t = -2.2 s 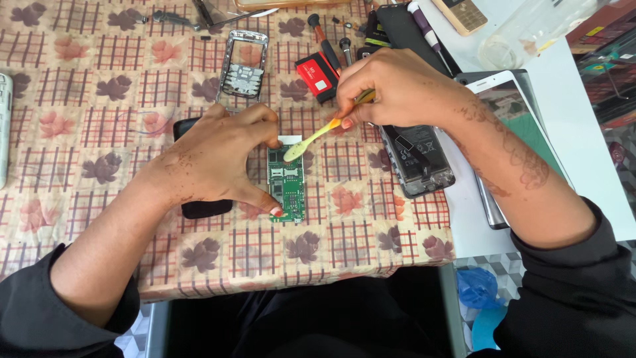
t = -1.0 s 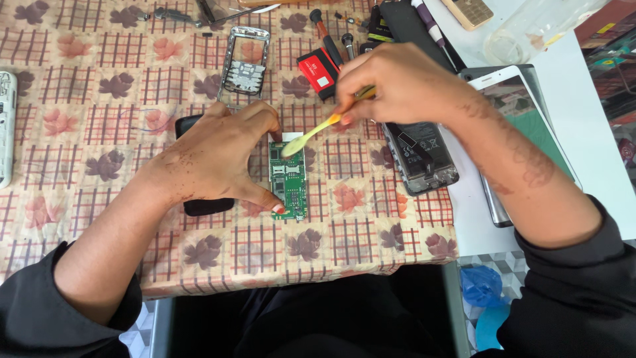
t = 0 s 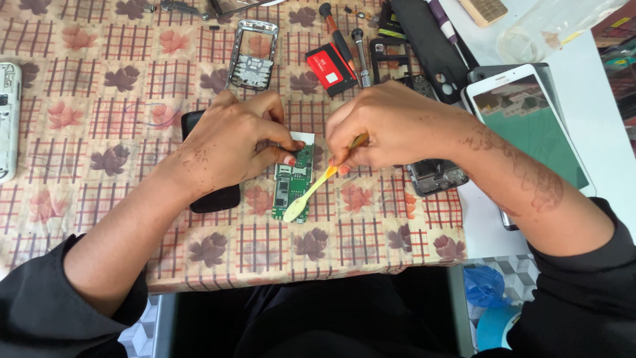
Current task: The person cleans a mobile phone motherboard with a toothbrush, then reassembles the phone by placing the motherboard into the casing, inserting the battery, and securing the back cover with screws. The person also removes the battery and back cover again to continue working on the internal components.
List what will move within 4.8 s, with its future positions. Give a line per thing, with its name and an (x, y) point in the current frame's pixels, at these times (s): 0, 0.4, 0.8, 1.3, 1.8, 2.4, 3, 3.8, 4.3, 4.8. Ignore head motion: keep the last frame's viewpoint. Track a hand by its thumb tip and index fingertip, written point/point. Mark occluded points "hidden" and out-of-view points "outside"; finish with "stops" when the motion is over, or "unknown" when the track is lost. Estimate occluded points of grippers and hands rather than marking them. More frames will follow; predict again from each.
yellow-green toothbrush: (336, 165) (334, 162) (325, 159) (327, 180) (329, 166) (311, 176) (335, 155) (323, 157) (318, 158) (357, 103)
left hand: (286, 165)/(291, 153) (288, 164)/(291, 151) (284, 163)/(289, 151) (288, 163)/(291, 151) (288, 163)/(291, 151) (284, 162)/(290, 148) (285, 163)/(293, 149) (280, 160)/(295, 152) (282, 163)/(296, 144) (298, 192)/(301, 117)
right hand: (352, 166)/(345, 163) (349, 161)/(349, 158) (329, 165)/(340, 162) (334, 179)/(344, 186) (343, 168)/(342, 165) (318, 199)/(325, 182) (335, 175)/(353, 155) (323, 174)/(346, 156) (318, 179)/(336, 156) (356, 123)/(357, 100)

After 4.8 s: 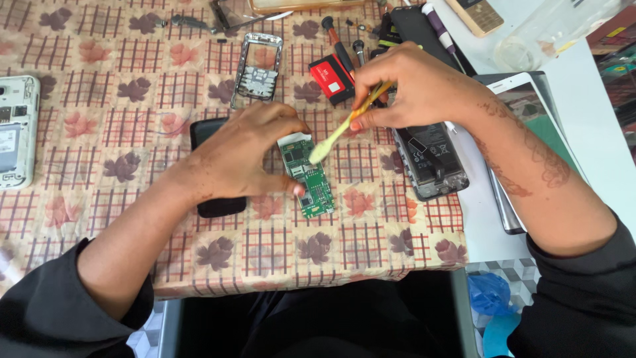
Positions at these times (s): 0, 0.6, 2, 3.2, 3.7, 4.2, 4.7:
yellow-green toothbrush: (359, 110) (368, 70) (408, 51) stops
green phone motherboard: (306, 175) (310, 177) (332, 186) (364, 178) stops
silver phone front casing: (258, 68) (258, 68) (272, 81) (298, 126) (299, 129) (298, 107) (288, 73)
left hand: (303, 197)/(306, 125) (300, 179)/(310, 146) (264, 125)/(267, 112) (281, 152)/(283, 126) (280, 141)/(256, 91) (277, 100)/(268, 121) (266, 93)/(245, 56)
right hand: (358, 130)/(359, 108) (346, 92)/(341, 74) (349, 229)/(285, 173) (306, 157)/(308, 135) (316, 183)/(312, 146) (314, 134)/(311, 110) (308, 119)/(321, 69)

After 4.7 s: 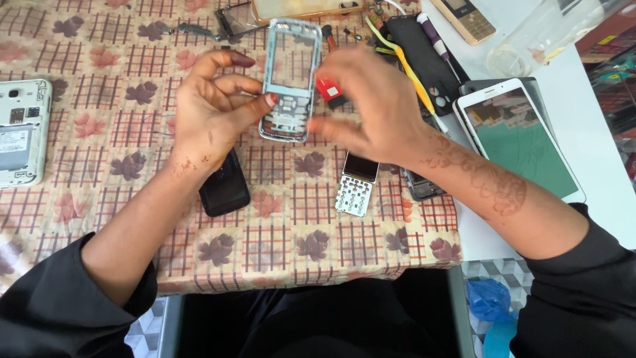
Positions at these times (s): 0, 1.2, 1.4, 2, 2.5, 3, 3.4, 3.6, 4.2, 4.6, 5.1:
green phone motherboard: (358, 179) (358, 179) (358, 179) (358, 179) (358, 179) (358, 179) (358, 179) (359, 186) (351, 137) (317, 88) (308, 119)
silver phone front casing: (289, 82) (305, 100) (307, 100) (304, 104) (299, 117) (302, 146) (302, 147) (300, 147) (301, 148) (301, 151) (300, 155)
left hand: (267, 101)/(248, 66) (284, 119)/(269, 111) (281, 116)/(268, 110) (286, 124)/(271, 115) (289, 129)/(269, 143) (293, 161)/(268, 165) (289, 160)/(279, 139) (294, 148)/(285, 92) (293, 164)/(283, 103) (289, 171)/(274, 98) (290, 171)/(275, 106)
right hand: (307, 126)/(319, 78) (306, 134)/(311, 120) (304, 138)/(309, 121) (305, 133)/(320, 118) (309, 145)/(321, 109) (318, 160)/(336, 147) (381, 188)/(344, 163) (392, 187)/(342, 170) (357, 149)/(347, 137) (324, 100)/(320, 85) (317, 120)/(316, 110)

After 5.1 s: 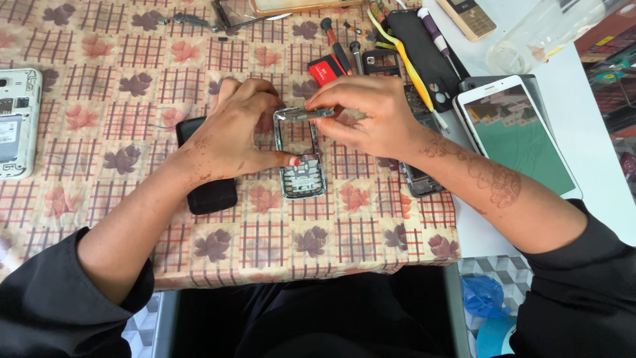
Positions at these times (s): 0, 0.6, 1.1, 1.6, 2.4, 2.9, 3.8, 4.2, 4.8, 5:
green phone motherboard: (310, 114) (297, 134) (296, 151) (299, 154) (302, 154) (300, 143) (299, 131) (298, 129) (301, 123) (297, 123)
silver phone front casing: (299, 152) (300, 152) (299, 152) (302, 151) (304, 151) (299, 141) (297, 128) (297, 127) (300, 120) (297, 119)
left hand: (290, 168)/(275, 102) (288, 169)/(275, 107) (277, 185)/(274, 105) (280, 191)/(274, 100) (292, 188)/(276, 100) (290, 129)/(295, 99) (292, 141)/(290, 77) (291, 139)/(288, 73) (295, 132)/(287, 65) (294, 130)/(282, 63)
right hand: (317, 117)/(317, 106) (318, 136)/(312, 126) (316, 161)/(314, 150) (331, 151)/(318, 151) (330, 203)/(296, 105) (324, 190)/(282, 90) (306, 145)/(308, 109) (308, 162)/(302, 141) (309, 153)/(311, 129) (308, 148)/(304, 126)

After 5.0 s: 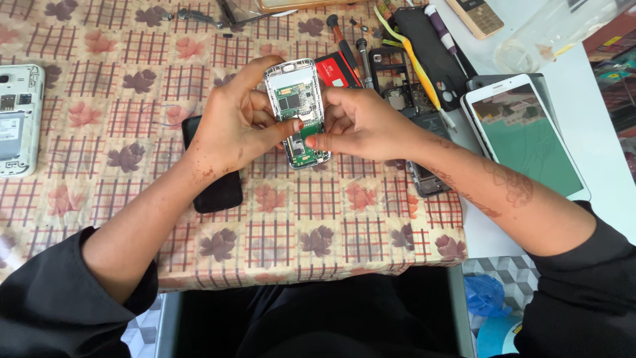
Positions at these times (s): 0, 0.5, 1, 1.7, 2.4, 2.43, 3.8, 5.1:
yellow-green toothbrush: (411, 52) (411, 52) (411, 52) (411, 52) (413, 57) (412, 57) (387, 51) (327, 115)
green phone motherboard: (299, 118) (301, 119) (294, 122) (294, 141) (299, 160) stops
silver phone front casing: (298, 114) (300, 115) (293, 120) (293, 138) (298, 157) stops
black phone middle frame: (392, 81) (392, 81) (392, 81) (392, 81) (392, 81) (392, 81) (389, 87) (311, 150)
left hand: (296, 126)/(284, 57) (294, 144)/(292, 66) (286, 116)/(283, 73) (283, 113)/(285, 97) (287, 133)/(285, 108) (285, 131)/(284, 106) (208, 120)/(196, 104) (245, 109)/(250, 86)
right hand: (310, 144)/(306, 122) (314, 136)/(298, 108) (310, 141)/(306, 123) (310, 118)/(320, 126) (413, 66)/(418, 47) (415, 65)/(420, 48) (396, 62)/(389, 39) (308, 137)/(315, 102)

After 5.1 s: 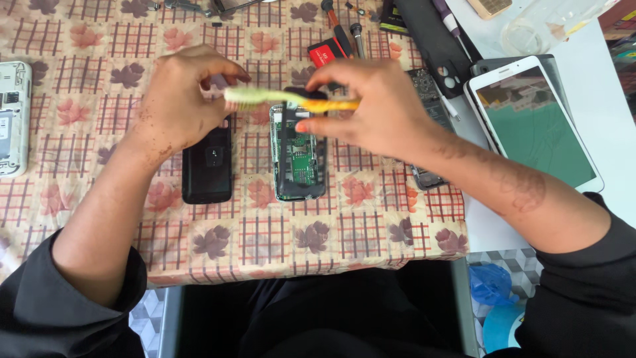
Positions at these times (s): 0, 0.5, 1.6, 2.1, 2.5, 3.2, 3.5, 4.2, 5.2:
yellow-green toothbrush: (323, 104) (310, 128) (402, 57) stops
green phone motherboard: (297, 156) (297, 156) (295, 162) (298, 152) (300, 151) (302, 155) (306, 156) (293, 143) (281, 105)
silver phone front casing: (292, 152) (292, 152) (295, 162) (297, 150) (299, 149) (302, 154) (305, 155) (293, 141) (281, 98)
black phone middle frame: (301, 145) (295, 153) (295, 160) (298, 148) (300, 148) (302, 152) (305, 153) (293, 141) (280, 100)
left hand: (239, 99)/(243, 75) (265, 118)/(264, 97) (280, 143)/(272, 112) (287, 135)/(281, 96) (285, 125)/(283, 97) (280, 114)/(280, 101) (284, 116)/(287, 97) (266, 106)/(267, 85) (247, 78)/(253, 64)
right hand: (305, 128)/(312, 91) (292, 143)/(297, 107) (303, 120)/(312, 87) (308, 117)/(300, 98) (312, 115)/(300, 96) (313, 118)/(301, 97) (314, 118)/(301, 99) (302, 123)/(290, 104) (295, 152)/(282, 99)

